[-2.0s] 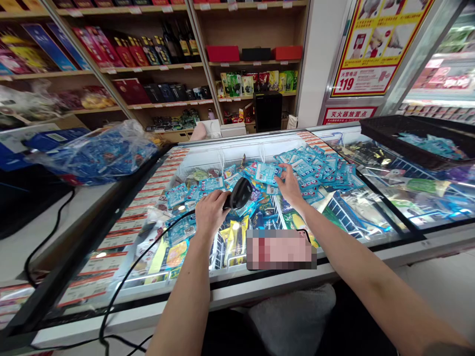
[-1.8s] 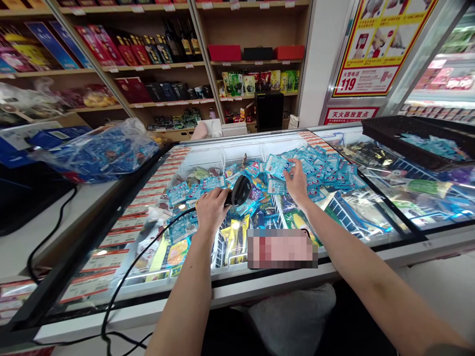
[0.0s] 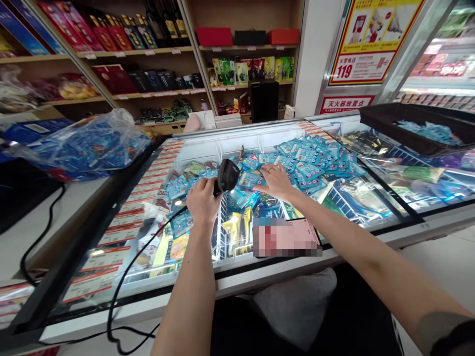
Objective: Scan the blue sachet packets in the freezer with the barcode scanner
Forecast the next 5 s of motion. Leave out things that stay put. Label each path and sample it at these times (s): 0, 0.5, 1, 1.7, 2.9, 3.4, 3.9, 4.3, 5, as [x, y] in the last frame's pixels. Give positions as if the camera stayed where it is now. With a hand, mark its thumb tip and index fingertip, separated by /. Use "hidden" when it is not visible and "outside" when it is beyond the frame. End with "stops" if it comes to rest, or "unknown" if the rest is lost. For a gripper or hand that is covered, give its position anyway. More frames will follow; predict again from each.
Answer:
black corded barcode scanner: [226, 176] [242, 182] [250, 187] [249, 187] [244, 183] [234, 177] [198, 181] [187, 180] [218, 187]
blue sachet packet: [249, 180] [267, 167] [269, 166] [267, 166] [284, 159] hidden hidden hidden hidden
blue sachet packet: hidden hidden hidden hidden hidden hidden hidden [212, 188] [245, 172]
left hand: [221, 190]/[218, 180] [232, 194]/[233, 184] [239, 197]/[241, 187] [239, 198]/[241, 187] [234, 195]/[235, 184] [225, 192]/[225, 180] [194, 196]/[189, 186] [186, 195]/[179, 186] [208, 201]/[208, 189]
right hand: [254, 186]/[259, 175] [275, 171]/[275, 159] [279, 169]/[277, 157] [278, 169]/[277, 157] [287, 162]/[292, 148] [276, 172]/[277, 166] [261, 183]/[254, 175] [235, 199]/[222, 190] [251, 176]/[245, 166]

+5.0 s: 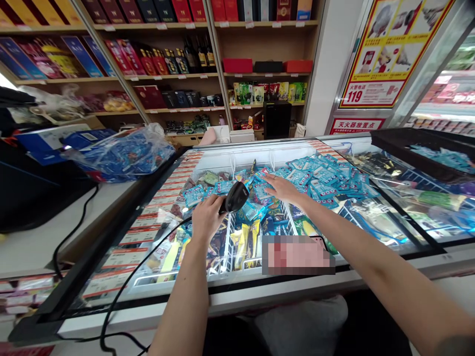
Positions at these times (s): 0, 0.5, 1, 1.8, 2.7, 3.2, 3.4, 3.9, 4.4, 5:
black corded barcode scanner: [235, 198] [240, 196] [264, 194] [267, 197] [265, 198] [238, 194] [213, 196] [167, 202] [160, 202] [197, 202]
blue sachet packet: [260, 185] [281, 179] [290, 175] [287, 178] [289, 178] [292, 180] hidden hidden hidden hidden
bunch of blue sachet packets: [193, 201] [193, 201] [193, 201] [193, 201] [193, 201] [193, 201] [193, 201] [193, 201] [191, 216] [241, 198]
left hand: [225, 210]/[226, 199] [230, 209]/[231, 198] [254, 204]/[255, 194] [255, 208]/[258, 197] [254, 209]/[257, 198] [228, 206]/[228, 196] [204, 209]/[203, 200] [164, 217]/[157, 209] [157, 217]/[151, 210] [188, 217]/[186, 206]
right hand: [266, 190]/[261, 180] [286, 176]/[288, 176] [298, 177]/[300, 179] [297, 179]/[298, 179] [300, 179]/[301, 170] [302, 178]/[303, 169] [290, 184]/[289, 174] [226, 222]/[221, 197] [190, 232]/[183, 209] [228, 199]/[229, 188]

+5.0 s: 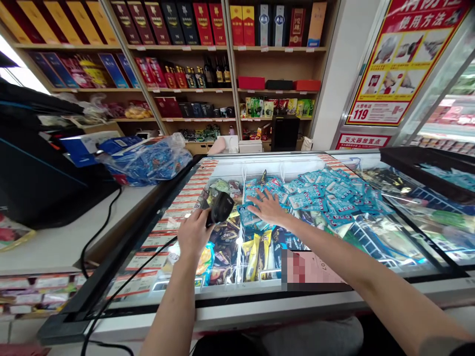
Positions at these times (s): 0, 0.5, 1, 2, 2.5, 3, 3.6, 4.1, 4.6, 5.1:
black corded barcode scanner: [220, 208] [242, 209] [253, 205] [284, 201] [287, 203] [287, 203] [277, 199] [265, 196] [261, 196] [261, 196]
blue sachet packet: hidden [275, 186] [280, 182] [303, 185] [303, 185] [303, 186] [316, 179] hidden hidden hidden
left hand: [212, 221]/[210, 211] [231, 221]/[233, 211] [242, 217]/[244, 205] [274, 210]/[276, 201] [275, 213]/[277, 204] [276, 213]/[278, 204] [267, 210]/[269, 200] [258, 207]/[257, 198] [255, 207]/[253, 199] [254, 207]/[252, 198]
right hand: [250, 206]/[249, 196] [283, 191]/[274, 181] [284, 186]/[281, 178] [314, 184]/[312, 182] [314, 185]/[312, 183] [314, 185]/[311, 183] [325, 182]/[323, 175] [299, 202]/[298, 189] [303, 196]/[303, 185] [295, 206]/[288, 205]

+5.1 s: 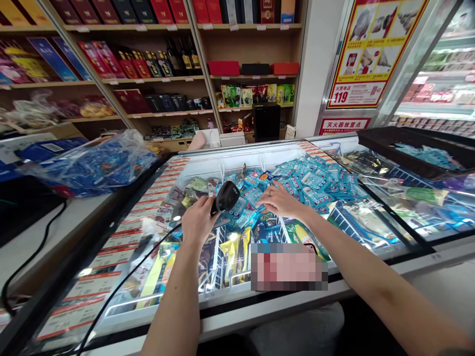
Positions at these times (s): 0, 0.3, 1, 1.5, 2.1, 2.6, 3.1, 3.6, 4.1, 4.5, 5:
black corded barcode scanner: [226, 197] [229, 199] [236, 201] [242, 203] [247, 204] [246, 203] [236, 200] [228, 199] [215, 194] [216, 194] [226, 198]
blue sachet packet: [254, 197] [254, 197] [263, 190] [269, 177] [267, 179] [268, 177] [293, 173] hidden hidden hidden hidden
blue sachet packet: hidden hidden hidden hidden hidden hidden hidden hidden hidden [246, 203] [256, 197]
left hand: [218, 210]/[216, 200] [220, 212]/[220, 202] [225, 215]/[226, 203] [229, 215]/[232, 205] [233, 217]/[237, 206] [233, 216]/[236, 205] [225, 215]/[226, 203] [220, 212]/[219, 201] [211, 208]/[206, 199] [212, 208]/[207, 199] [219, 212]/[217, 201]
right hand: [265, 204]/[257, 204] [259, 199]/[256, 190] [266, 187]/[268, 180] [277, 178]/[281, 176] [276, 179]/[280, 176] [277, 179]/[281, 173] [298, 174]/[297, 168] [279, 189]/[281, 182] [255, 218]/[244, 204] [255, 217]/[250, 209] [263, 207]/[265, 191]

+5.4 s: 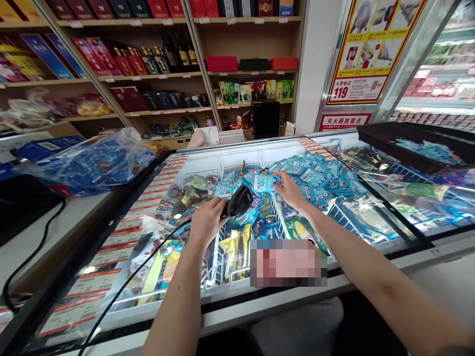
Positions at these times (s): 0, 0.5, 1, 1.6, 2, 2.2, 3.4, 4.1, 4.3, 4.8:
black corded barcode scanner: [239, 202] [243, 203] [244, 203] [245, 203] [246, 204] [246, 204] [197, 193] [193, 194] [194, 193] [204, 193]
blue sachet packet: [223, 188] [223, 188] [223, 188] [223, 188] [223, 188] [223, 188] [223, 188] [224, 191] [236, 192] [246, 190]
left hand: [227, 215]/[229, 204] [231, 216]/[233, 205] [231, 217]/[234, 205] [233, 216]/[235, 204] [235, 216]/[236, 204] [235, 216]/[236, 204] [195, 207]/[188, 198] [192, 208]/[185, 200] [192, 207]/[186, 200] [200, 208]/[195, 199]
right hand: [276, 185]/[274, 176] [279, 183]/[277, 174] [278, 184]/[276, 174] [276, 185]/[275, 175] [276, 185]/[274, 176] [276, 185]/[274, 175] [267, 192]/[258, 186] [243, 197]/[226, 197] [243, 199]/[237, 199] [245, 195]/[250, 184]

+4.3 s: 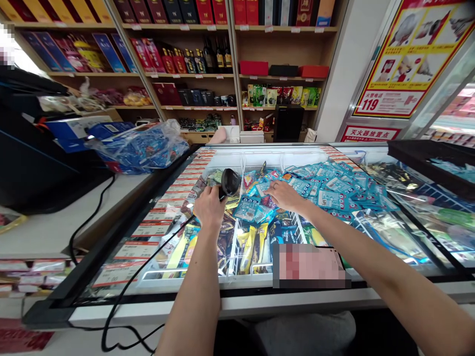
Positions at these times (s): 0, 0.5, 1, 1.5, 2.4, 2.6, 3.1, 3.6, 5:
black corded barcode scanner: [229, 183] [237, 184] [262, 192] [272, 199] [273, 200] [273, 200] [267, 195] [253, 188] [245, 188]
blue sachet packet: [263, 188] [272, 188] [295, 185] [294, 185] [294, 185] [294, 185] [300, 183] [302, 183] hidden
left hand: [226, 196]/[221, 188] [233, 197]/[229, 188] [251, 204]/[252, 193] [260, 209]/[262, 198] [261, 210]/[264, 200] [261, 210]/[264, 200] [256, 207]/[258, 195] [246, 200]/[244, 190] [240, 200]/[237, 191]
right hand: [271, 196]/[265, 195] [272, 192]/[276, 182] [303, 187]/[302, 175] [304, 187]/[302, 178] [305, 187]/[303, 179] [305, 187]/[303, 178] [309, 184]/[304, 178] [305, 187]/[304, 177] [282, 203]/[282, 194]

